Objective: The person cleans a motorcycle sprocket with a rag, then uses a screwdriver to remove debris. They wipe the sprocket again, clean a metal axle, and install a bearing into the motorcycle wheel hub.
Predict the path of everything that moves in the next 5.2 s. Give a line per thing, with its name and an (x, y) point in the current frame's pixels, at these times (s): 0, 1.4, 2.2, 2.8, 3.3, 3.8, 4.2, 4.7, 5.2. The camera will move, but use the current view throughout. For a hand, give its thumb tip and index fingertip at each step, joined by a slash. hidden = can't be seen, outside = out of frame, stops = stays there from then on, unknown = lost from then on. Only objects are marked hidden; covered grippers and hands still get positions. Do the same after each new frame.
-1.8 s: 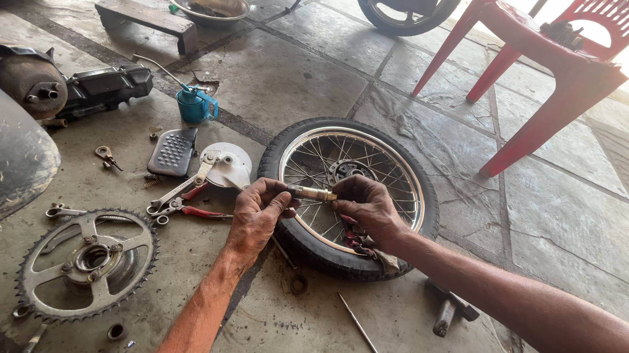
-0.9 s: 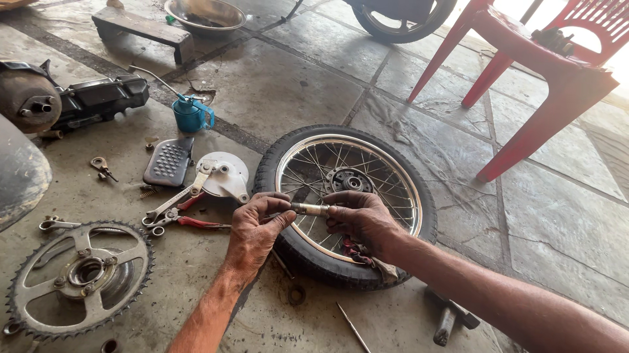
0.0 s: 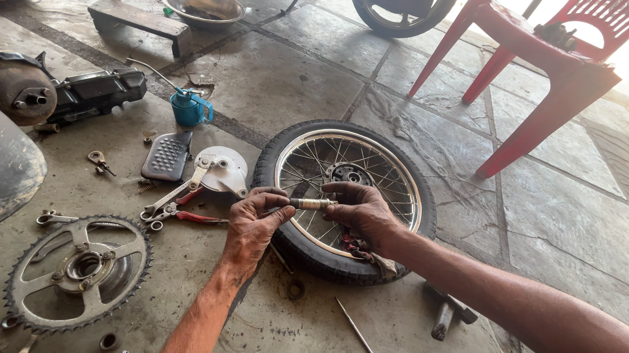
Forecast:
short metal axle sleeve: (310, 204) (295, 240) (294, 228) (326, 218) (325, 219) (319, 221) (230, 270) (213, 268) (177, 300)
left hand: (293, 212)/(292, 206) (290, 215)/(295, 214) (281, 203)/(275, 198) (328, 219)/(307, 171) (330, 223)/(311, 174) (323, 221)/(304, 178) (242, 228)/(238, 223) (217, 243)/(212, 239) (293, 286)/(285, 276)
right hand: (327, 210)/(322, 189) (305, 236)/(301, 217) (315, 226)/(318, 212) (315, 226)/(313, 212) (317, 223)/(317, 213) (317, 224)/(316, 207) (306, 252)/(307, 235) (312, 266)/(310, 254) (322, 259)/(319, 246)

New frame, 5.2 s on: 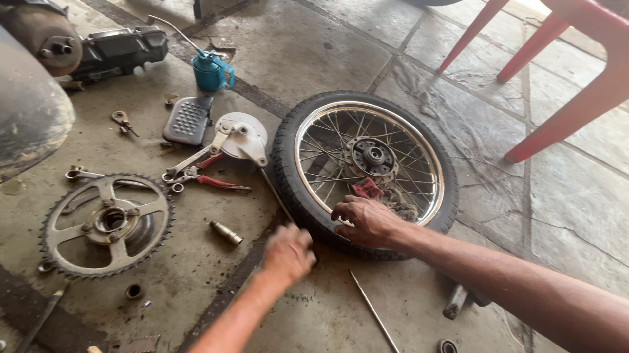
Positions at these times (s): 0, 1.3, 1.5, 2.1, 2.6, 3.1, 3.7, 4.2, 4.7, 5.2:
small round ball bearing: hidden hidden hidden (313, 178) hidden hidden hidden (315, 190) (308, 187) (314, 194)
dirty red and brown rag: (381, 197) (335, 183) (352, 200) (370, 225) (328, 215) (362, 227) (323, 210) (381, 173) (405, 210) (406, 221)
left hand: (306, 254)/(299, 244) (338, 189)/(347, 192) (339, 188)/(345, 184) (304, 183)/(304, 155) (312, 185)/(328, 199) (343, 207)/(355, 196) (323, 197)/(332, 194) (299, 181)/(317, 169) (294, 179)/(307, 172) (309, 199)/(312, 189)
right hand: (338, 229)/(335, 217) (343, 194)/(350, 182) (345, 195)/(348, 201) (366, 189)/(362, 198) (349, 226)/(326, 201) (361, 205)/(350, 215) (334, 223)/(326, 210) (392, 173)/(382, 149) (376, 187)/(383, 186) (385, 214)/(380, 194)

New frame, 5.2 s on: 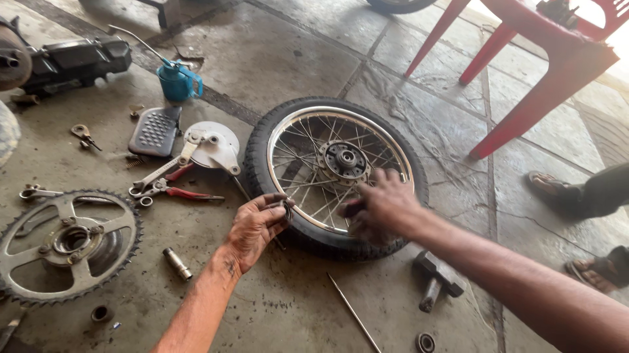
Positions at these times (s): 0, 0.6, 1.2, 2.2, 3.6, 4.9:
small round ball bearing: (287, 202) (272, 235) (267, 217) (274, 225) stops
long thin metal screwdriver: (356, 316) (351, 306) (308, 223) (369, 224) (373, 213) (383, 241)
left hand: (281, 208)/(284, 197) (263, 231)/(270, 221) (266, 225)/(262, 205) (256, 216)/(280, 225) (269, 224)/(286, 218) (279, 233)/(280, 214)
right hand: (359, 217)/(353, 198) (326, 289)/(327, 277) (309, 223)/(304, 218) (308, 222)/(299, 217) (325, 210)/(322, 223) (305, 222)/(300, 220)

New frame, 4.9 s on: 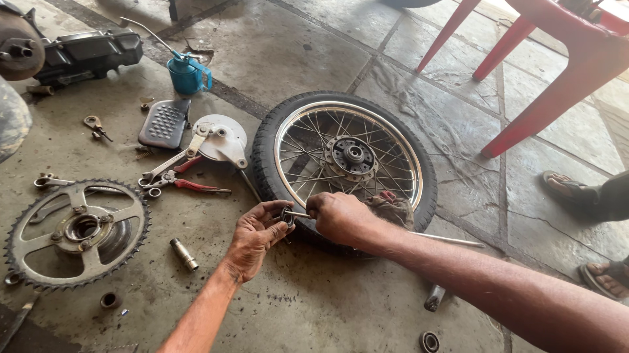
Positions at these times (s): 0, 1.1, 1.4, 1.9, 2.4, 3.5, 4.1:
small round ball bearing: (287, 217) (284, 238) (289, 248) (288, 237) (291, 234) (292, 230) hidden
long thin metal screwdriver: (393, 230) (367, 192) (358, 185) (373, 172) (385, 205) (384, 192) (319, 229)
left hand: (287, 223)/(288, 204) (270, 219)/(295, 234) (276, 226)/(298, 245) (273, 220)/(300, 231) (278, 219)/(295, 225) (284, 229)/(293, 218) (262, 233)/(252, 209)
right hand: (313, 213)/(308, 211) (312, 217)/(310, 218) (308, 227)/(310, 228) (321, 206)/(316, 210) (327, 223)/(316, 214) (319, 224)/(323, 228) (322, 233)/(316, 230)

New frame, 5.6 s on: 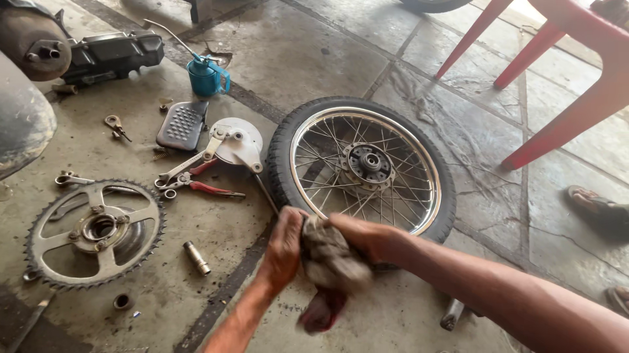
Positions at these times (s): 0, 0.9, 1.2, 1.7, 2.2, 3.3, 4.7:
dirty red and brown rag: (330, 265) (275, 280) (238, 265) stops
spoked motorcycle wheel: (363, 176) (363, 176) (361, 165) (353, 205) (340, 215) stops
left hand: (295, 210)/(308, 216) (261, 207)/(268, 209) (261, 225)/(256, 208) (283, 206)/(276, 192) (296, 240)/(296, 226) (342, 214)/(335, 193) (326, 199)/(335, 192)
right hand: (314, 236)/(316, 250) (320, 259)/(321, 240) (355, 266)/(351, 219) (321, 293)/(322, 264) (367, 209)/(353, 198) (367, 215)/(361, 194) (385, 205)/(366, 193)

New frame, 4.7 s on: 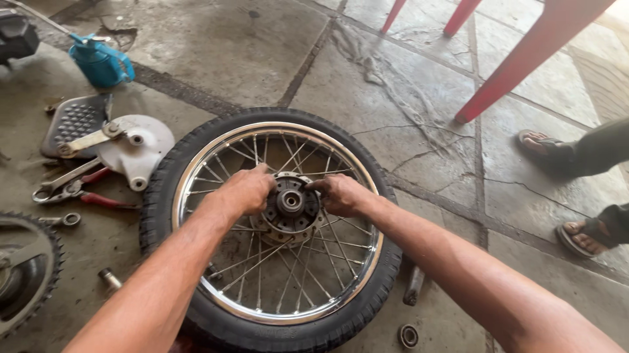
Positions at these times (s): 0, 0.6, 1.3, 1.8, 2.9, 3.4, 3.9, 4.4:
left hand: (258, 202)/(270, 191) (269, 222)/(251, 192) (269, 233)/(253, 197) (270, 232)/(254, 198) (271, 230)/(255, 197) (272, 230)/(254, 196) (269, 230)/(252, 195) (221, 253)/(217, 213)
right hand: (327, 199)/(306, 187) (308, 194)/(301, 190) (319, 198)/(296, 187) (313, 202)/(290, 184) (299, 198)/(268, 184) (304, 206)/(299, 200) (310, 237)/(305, 225) (289, 299)/(279, 253)

